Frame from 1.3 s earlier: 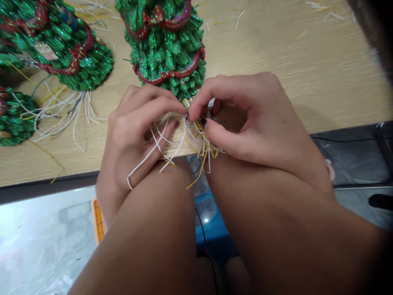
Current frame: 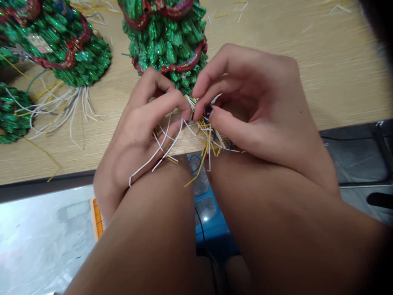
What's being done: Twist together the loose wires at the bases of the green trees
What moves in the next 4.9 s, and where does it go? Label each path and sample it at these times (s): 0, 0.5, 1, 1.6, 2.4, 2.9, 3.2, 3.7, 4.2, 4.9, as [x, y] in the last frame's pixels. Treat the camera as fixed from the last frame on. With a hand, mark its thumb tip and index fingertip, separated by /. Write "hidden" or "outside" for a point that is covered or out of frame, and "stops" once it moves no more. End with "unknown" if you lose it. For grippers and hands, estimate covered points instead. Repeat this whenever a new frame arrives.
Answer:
left hand: [187, 121]/[197, 122] [185, 117]/[193, 123] [189, 116]/[196, 123] [186, 118]/[204, 118] [188, 127]/[206, 122] [194, 119]/[195, 124] [186, 123]/[193, 126] [180, 111]/[181, 111] [179, 114]/[184, 108] [185, 123]/[192, 121]
right hand: [203, 117]/[199, 105] [202, 114]/[200, 107] [210, 111]/[204, 104] [212, 113]/[208, 112] [220, 119]/[212, 121] [231, 109]/[217, 107] [208, 114]/[199, 114] [203, 117]/[193, 120] [212, 110]/[213, 116] [215, 103]/[202, 108]

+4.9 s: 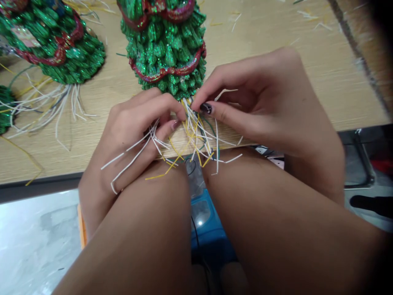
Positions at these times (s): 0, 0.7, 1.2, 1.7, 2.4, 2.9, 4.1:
left hand: [179, 125]/[187, 123] [176, 120]/[183, 119] [171, 119]/[180, 120] [173, 121]/[185, 121] [173, 122]/[181, 125] [172, 121]/[182, 124] [159, 121]/[184, 124]
right hand: [210, 105]/[196, 110] [198, 108]/[191, 112] [198, 95]/[189, 109] [196, 95]/[204, 103] [188, 97]/[179, 104] [187, 97]/[184, 109] [193, 110]/[193, 117]

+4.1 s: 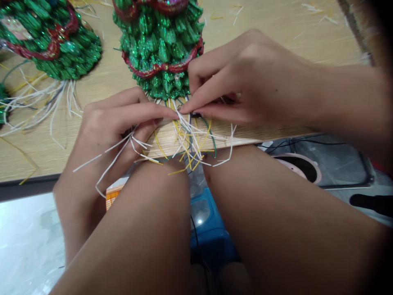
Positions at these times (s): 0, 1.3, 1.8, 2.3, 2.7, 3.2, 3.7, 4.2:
green glitter Christmas tree with loose wires: [160, 44] [147, 47] [133, 48] [146, 50] [154, 52] [155, 53] stops
left hand: [156, 117]/[183, 121] [147, 126]/[161, 135] [146, 126]/[153, 138] [144, 127]/[150, 140] [147, 127]/[153, 139] [146, 129]/[152, 140] [145, 123]/[155, 127] [147, 120]/[157, 121]

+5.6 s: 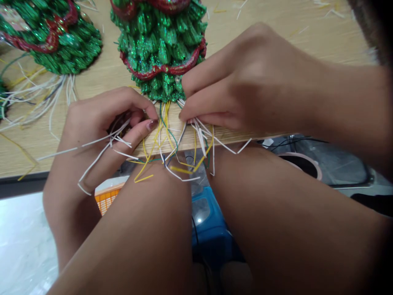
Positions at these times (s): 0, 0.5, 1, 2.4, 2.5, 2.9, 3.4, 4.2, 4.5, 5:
green glitter Christmas tree with loose wires: [160, 46] [160, 46] [159, 48] [159, 49] [159, 50] [160, 49] [160, 51] [161, 54] stops
left hand: [156, 123]/[162, 124] [157, 123]/[159, 125] [158, 122]/[161, 125] [159, 123]/[160, 124] [158, 122]/[160, 123] [158, 123]/[156, 126] [159, 128]/[160, 124] [160, 125]/[168, 106] [158, 121]/[173, 113] [156, 124]/[169, 121]
right hand: [182, 104]/[194, 113] [194, 99]/[197, 112] [187, 114]/[183, 119] [187, 98]/[193, 120] [184, 102]/[192, 118] [194, 106]/[184, 120] [190, 102]/[181, 119] [198, 108]/[186, 114] [183, 119]/[177, 121] [183, 123]/[172, 119]

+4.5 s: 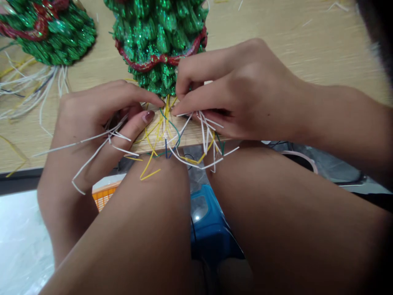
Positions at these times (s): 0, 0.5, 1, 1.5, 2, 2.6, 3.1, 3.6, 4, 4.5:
left hand: [156, 115]/[172, 107] [153, 119]/[167, 115] [154, 119]/[163, 112] [152, 117]/[167, 111] [149, 116]/[167, 113] [146, 118]/[175, 112] [149, 123]/[181, 107] [147, 125]/[185, 107] [149, 126]/[183, 108] [152, 131]/[182, 111]
right hand: [182, 112]/[176, 117] [182, 118]/[171, 114] [186, 112]/[177, 118] [185, 109]/[173, 115] [185, 106]/[177, 113] [190, 107]/[181, 113] [194, 106]/[190, 113] [195, 104]/[188, 119] [194, 106]/[187, 119] [199, 107]/[188, 114]

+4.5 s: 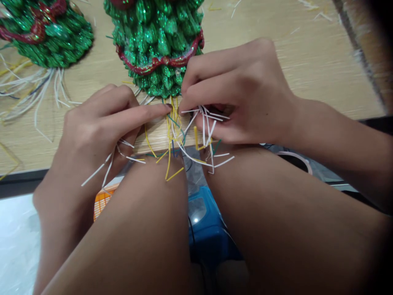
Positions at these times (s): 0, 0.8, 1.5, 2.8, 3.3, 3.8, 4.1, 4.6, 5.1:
green glitter Christmas tree with loose wires: [157, 43] [158, 47] [157, 37] hidden outside outside outside outside outside
left hand: [148, 132]/[178, 113] [156, 131]/[172, 114] [154, 131]/[174, 110] [115, 150]/[120, 140] [102, 177]/[102, 165] [107, 173]/[125, 164] [108, 176]/[125, 173] [104, 184]/[123, 183] [106, 191]/[123, 197]
right hand: [194, 109]/[184, 116] [191, 113]/[183, 118] [188, 110]/[187, 119] [209, 102]/[170, 106] [111, 152]/[118, 154] [111, 143]/[126, 151] [108, 136]/[127, 147] stops

